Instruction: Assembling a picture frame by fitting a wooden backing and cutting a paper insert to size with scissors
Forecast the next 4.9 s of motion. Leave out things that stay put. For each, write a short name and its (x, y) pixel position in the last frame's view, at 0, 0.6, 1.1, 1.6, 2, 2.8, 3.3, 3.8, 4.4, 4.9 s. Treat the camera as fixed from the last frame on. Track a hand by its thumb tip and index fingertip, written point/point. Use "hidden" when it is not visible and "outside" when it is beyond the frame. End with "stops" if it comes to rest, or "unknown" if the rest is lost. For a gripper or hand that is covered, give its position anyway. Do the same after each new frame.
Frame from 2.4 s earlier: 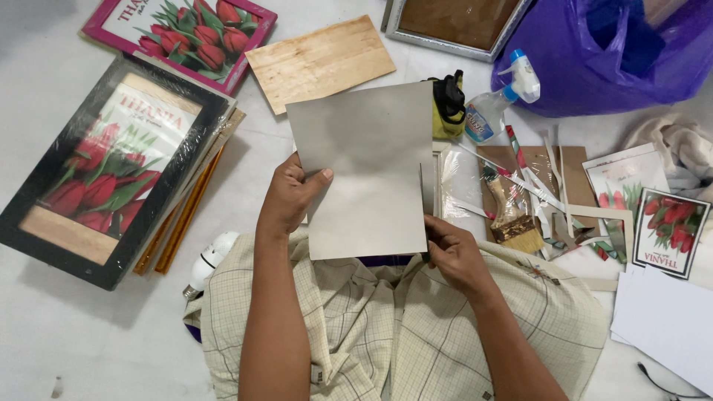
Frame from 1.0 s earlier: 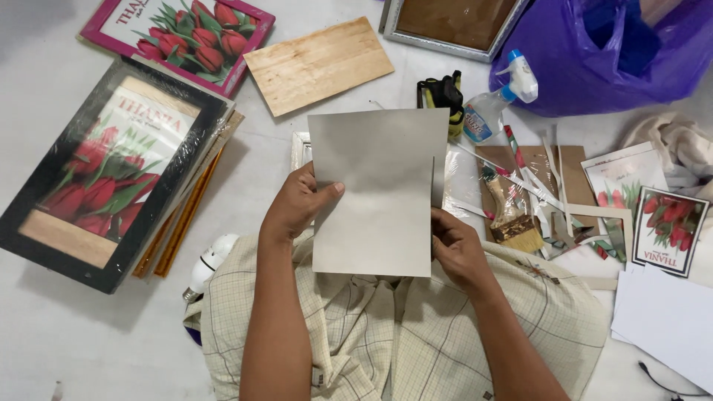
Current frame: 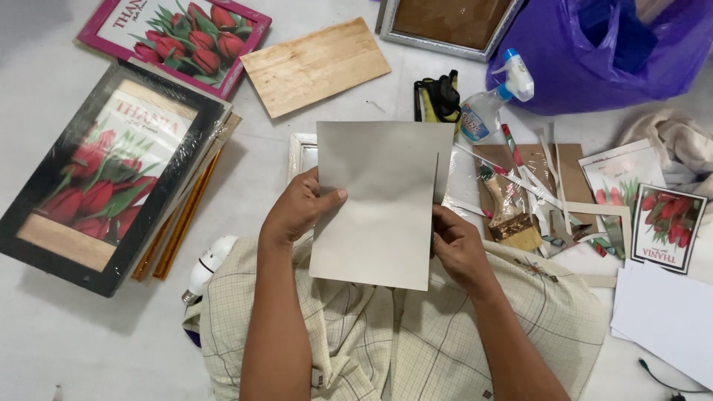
grey paper sheet: (377, 205) (377, 211) (378, 211) (380, 220) (382, 221) (383, 229) (426, 228) (516, 243) (531, 203) (370, 147)
black-handled scissors: (435, 200) (437, 200) (437, 199) (443, 196) (445, 196) (450, 190) (494, 196) (611, 226) (632, 231) (561, 164)
left hand: (346, 197)/(343, 185) (348, 201)/(345, 190) (350, 203)/(347, 192) (354, 210)/(353, 197) (353, 211)/(354, 199) (354, 219)/(354, 210) (396, 220)/(395, 207) (487, 228)/(485, 213) (501, 206)/(490, 196) (364, 204)/(366, 193)
right hand: (427, 230)/(419, 207) (429, 230)/(421, 209) (429, 226)/(423, 207) (436, 223)/(430, 203) (438, 221)/(431, 201) (437, 219)/(431, 202) (479, 225)/(476, 201) (587, 248)/(580, 235) (613, 235)/(607, 227) (521, 180)/(537, 165)

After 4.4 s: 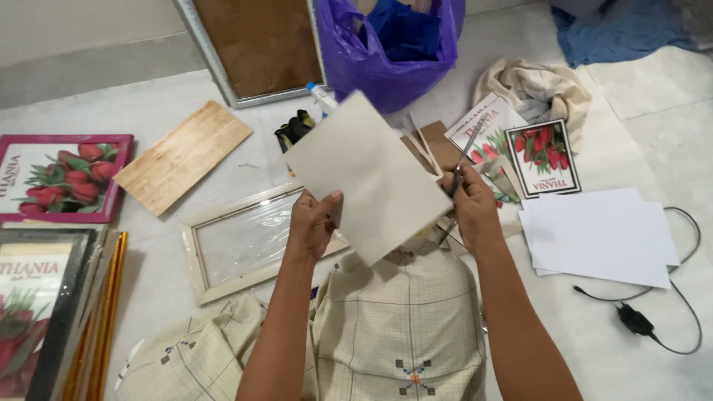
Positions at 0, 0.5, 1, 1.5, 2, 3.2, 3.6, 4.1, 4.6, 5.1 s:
grey paper sheet: (368, 178) (220, 193) (214, 204) (270, 241) (222, 220) (249, 224) (246, 221) (238, 217) (212, 208) (223, 218)
black-handled scissors: (461, 163) (345, 142) (296, 171) (324, 160) (312, 165) (278, 172) (273, 171) (269, 168) (294, 187) (316, 220)
left hand: (340, 193)/(333, 188) (238, 241)/(237, 231) (230, 243)/(231, 240) (174, 262)/(226, 244) (252, 239)/(260, 233) (299, 259)/(299, 262) (301, 259)/(300, 261) (294, 250)/(297, 258) (217, 230)/(217, 225) (216, 254)/(211, 245)
right hand: (447, 174)/(444, 169) (318, 169)/(334, 149) (273, 198)/(288, 175) (319, 193)/(322, 162) (290, 184)/(313, 168) (294, 207)/(287, 192) (288, 204)/(282, 189) (277, 200)/(274, 182) (270, 209)/(285, 189) (305, 253)/(308, 223)

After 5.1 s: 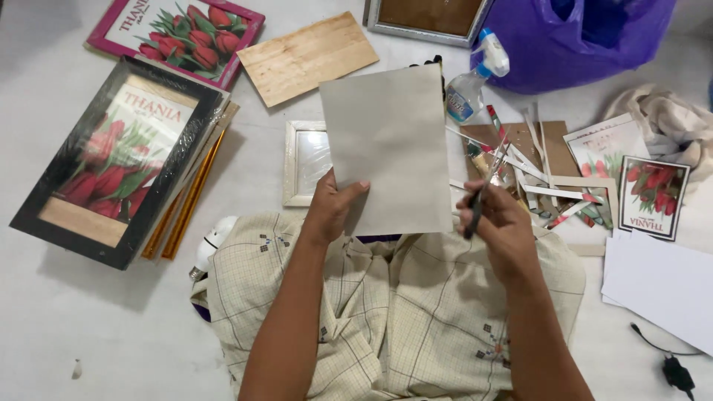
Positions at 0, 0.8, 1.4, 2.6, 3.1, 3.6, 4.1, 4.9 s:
grey paper sheet: (389, 153) (480, 161) (490, 168) (482, 171) (481, 172) (478, 172) (480, 186) (479, 196)
black-handled scissors: (486, 187) (523, 310) (532, 307) (526, 309) (524, 309) (519, 300) stops
left hand: (370, 184)/(364, 173) (441, 208)/(441, 184) (450, 213)/(446, 191) (443, 217)/(440, 194) (444, 217)/(440, 194) (438, 216)/(438, 196) (441, 228)/(440, 213) (447, 224)/(441, 212)
right hand: (462, 214)/(469, 187) (510, 341)/(503, 297) (519, 341)/(507, 299) (513, 344)/(503, 300) (511, 342)/(501, 300) (502, 337)/(496, 301) (502, 337)/(497, 301) (500, 337)/(492, 306)

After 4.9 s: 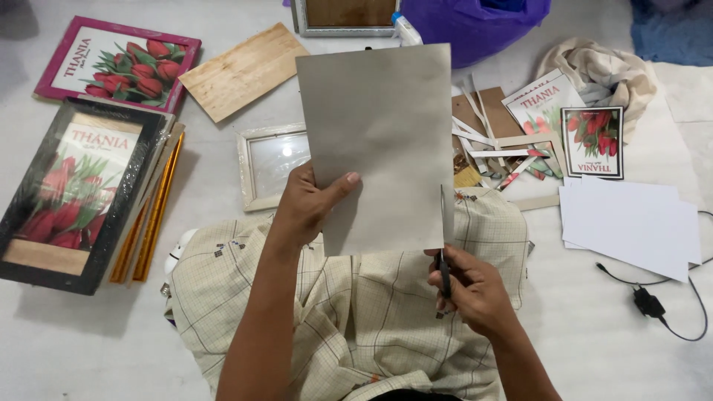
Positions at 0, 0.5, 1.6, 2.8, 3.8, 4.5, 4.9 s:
grey paper sheet: (379, 150) (375, 164) (377, 175) (377, 173) (385, 189) (380, 195) (392, 222)
left hand: (354, 179)/(353, 173) (356, 194)/(355, 189) (356, 201)/(353, 195) (351, 184)/(351, 198) (359, 193)/(358, 206) (345, 176)/(348, 174) (358, 193)/(361, 192)
right hand: (432, 278)/(426, 254) (441, 279)/(444, 246) (442, 275)/(436, 265) (437, 270)/(435, 257) (444, 264)/(436, 254) (441, 271)/(434, 267) (437, 265)/(432, 269)

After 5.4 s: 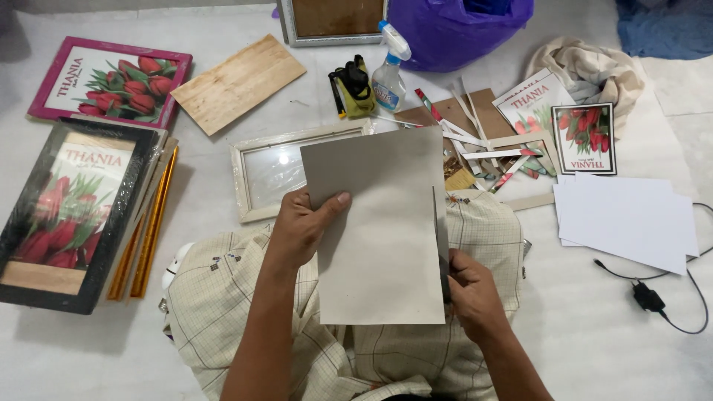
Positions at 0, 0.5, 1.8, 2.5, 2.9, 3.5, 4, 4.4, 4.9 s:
grey paper sheet: (377, 228) (373, 225) (378, 239) (383, 255) (381, 254) (382, 265) (379, 272) (380, 268) (362, 235)
black-handled scissors: (440, 247) (439, 245) (443, 237) (449, 232) (447, 231) (450, 224) (452, 215) (448, 216) (500, 133)
left hand: (345, 200)/(347, 196) (342, 198)/(344, 195) (350, 207)/(351, 207) (357, 218)/(355, 223) (355, 217)/(354, 218) (358, 224)/(358, 224) (361, 227)/(357, 232) (360, 224)/(357, 231) (331, 208)/(329, 214)
right hand: (435, 271)/(426, 266) (434, 270)/(425, 267) (436, 265)/(427, 266) (439, 261)/(426, 258) (437, 261)/(427, 264) (441, 254)/(429, 248) (449, 243)/(436, 243) (447, 239)/(434, 243) (486, 161)/(488, 175)

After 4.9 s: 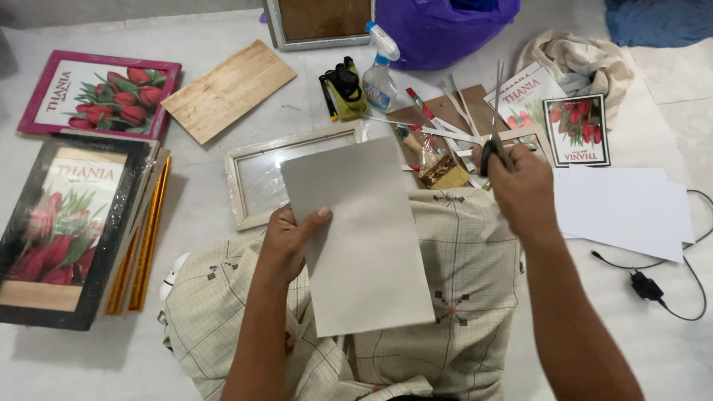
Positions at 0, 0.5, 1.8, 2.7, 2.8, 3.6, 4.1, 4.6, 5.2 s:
grey paper sheet: (358, 236) (266, 188) (274, 110) (301, 190) stops
black-handled scissors: (495, 128) (460, 138) hidden (433, 187) stops
left hand: (326, 211)/(324, 216) (241, 204)/(240, 207) (224, 145)/(218, 145) (253, 214)/(248, 224) (251, 207)/(243, 217) (262, 214)/(249, 179) stops
right hand: (481, 157)/(485, 170) (455, 142)/(465, 136) (323, 124)/(326, 112) (331, 179)/(339, 146) (330, 183)/(336, 152) (337, 201)/(321, 170) stops

